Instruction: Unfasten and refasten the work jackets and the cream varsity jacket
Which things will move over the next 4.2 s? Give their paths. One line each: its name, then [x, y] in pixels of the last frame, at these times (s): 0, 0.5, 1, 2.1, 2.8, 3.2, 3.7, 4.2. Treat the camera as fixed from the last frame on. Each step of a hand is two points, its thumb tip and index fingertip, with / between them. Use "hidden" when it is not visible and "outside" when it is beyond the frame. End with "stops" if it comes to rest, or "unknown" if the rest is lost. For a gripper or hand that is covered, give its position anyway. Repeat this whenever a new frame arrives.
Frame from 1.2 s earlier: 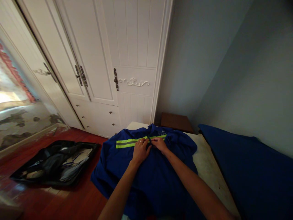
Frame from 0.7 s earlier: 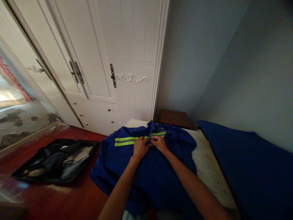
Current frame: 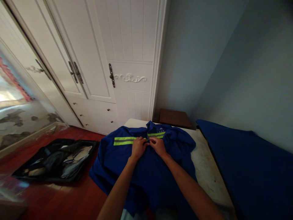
left hand: [148, 143]/[147, 142] [147, 142]/[147, 143] [146, 142]/[148, 144] [147, 145]/[149, 145] [143, 139]/[143, 138] [146, 141]/[145, 136] [152, 161]/[153, 156] [151, 156]/[153, 156]
right hand: [150, 141]/[147, 139] [150, 141]/[147, 139] [150, 143]/[148, 145] [150, 142]/[146, 141] [154, 138]/[154, 134] [151, 161]/[154, 161] [155, 156]/[156, 161] [153, 154]/[155, 160]

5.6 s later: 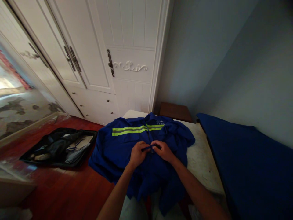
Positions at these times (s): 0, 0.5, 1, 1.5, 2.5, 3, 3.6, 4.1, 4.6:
blue work jacket with yellow reflective stripes: [146, 155] [145, 156] [141, 152] [141, 152] [141, 149] stops
left hand: [149, 148]/[151, 148] [147, 150]/[146, 149] [143, 127]/[142, 126] [140, 135]/[140, 130] [149, 149]/[149, 144] [150, 147]/[151, 148] stops
right hand: [153, 147]/[150, 146] [158, 143]/[157, 143] [159, 131]/[161, 123] [148, 153]/[149, 148] [150, 146]/[152, 147] [153, 148]/[153, 148] [154, 148]/[155, 153] [152, 148]/[151, 150] [152, 148]/[149, 144]

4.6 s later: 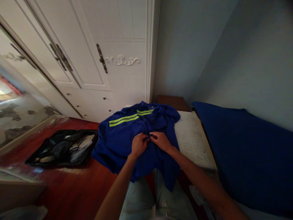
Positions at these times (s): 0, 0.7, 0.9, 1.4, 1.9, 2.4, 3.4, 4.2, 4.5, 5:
left hand: [148, 139]/[149, 137] [149, 139]/[150, 139] [148, 139]/[149, 139] [147, 137]/[147, 140] [145, 134]/[145, 138] [139, 133]/[138, 129] [157, 146]/[152, 151] [156, 149]/[154, 150] [154, 148]/[153, 150] [153, 147]/[154, 148]
right hand: [151, 138]/[148, 134] [151, 137]/[148, 136] [150, 137]/[148, 135] [149, 139]/[148, 137] [155, 133]/[152, 132] [168, 124]/[170, 120] [151, 158]/[155, 151] [156, 147]/[154, 149] stops

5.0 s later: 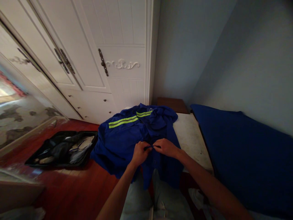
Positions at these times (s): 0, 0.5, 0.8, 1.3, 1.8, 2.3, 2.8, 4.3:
left hand: [151, 148]/[152, 149] [150, 148]/[152, 149] [150, 148]/[151, 147] [142, 143]/[142, 144] [155, 151]/[156, 152] [153, 146]/[151, 150] [155, 149]/[152, 151] [160, 151]/[162, 150]
right hand: [154, 148]/[154, 150] [153, 145]/[150, 146] [153, 145]/[150, 146] [171, 132]/[171, 130] [164, 143]/[162, 136] [155, 153]/[153, 145] [157, 149]/[159, 146] [164, 148]/[163, 150]

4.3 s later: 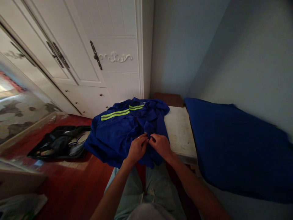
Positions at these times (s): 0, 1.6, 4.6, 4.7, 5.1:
blue work jacket with yellow reflective stripes: [130, 130] [129, 136] [115, 130] [117, 132] [114, 133]
left hand: [146, 140]/[149, 140] [109, 155]/[113, 156] [103, 145]/[101, 132] [105, 147]/[104, 134] [99, 157]/[102, 155]
right hand: [152, 138]/[151, 140] [182, 118]/[186, 118] [134, 103]/[135, 101] [134, 110]/[132, 103] [126, 108]/[123, 110]

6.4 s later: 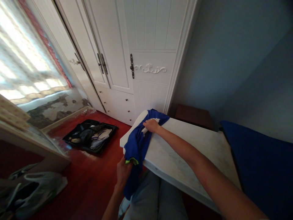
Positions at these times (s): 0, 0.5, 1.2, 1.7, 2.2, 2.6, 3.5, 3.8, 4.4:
blue work jacket with yellow reflective stripes: [137, 143] [136, 147] [140, 141] [138, 138] [137, 138] [138, 139] [157, 145] stops
plain blue work garment: [262, 168] [262, 168] [262, 168] [262, 168] [262, 168] [262, 168] [262, 168] outside outside
left hand: [130, 160]/[129, 157] [135, 157]/[122, 147] [146, 146]/[138, 136] [139, 145]/[138, 136] [137, 148]/[132, 139] [141, 152]/[131, 140] [173, 158]/[167, 144] [180, 165]/[176, 155] [180, 165]/[178, 156]
right hand: [147, 126]/[144, 126] [151, 132]/[148, 128] [146, 115]/[156, 111] [151, 110]/[153, 111] [150, 111]/[152, 110] [150, 115]/[153, 112] outside outside [212, 154]/[209, 154]

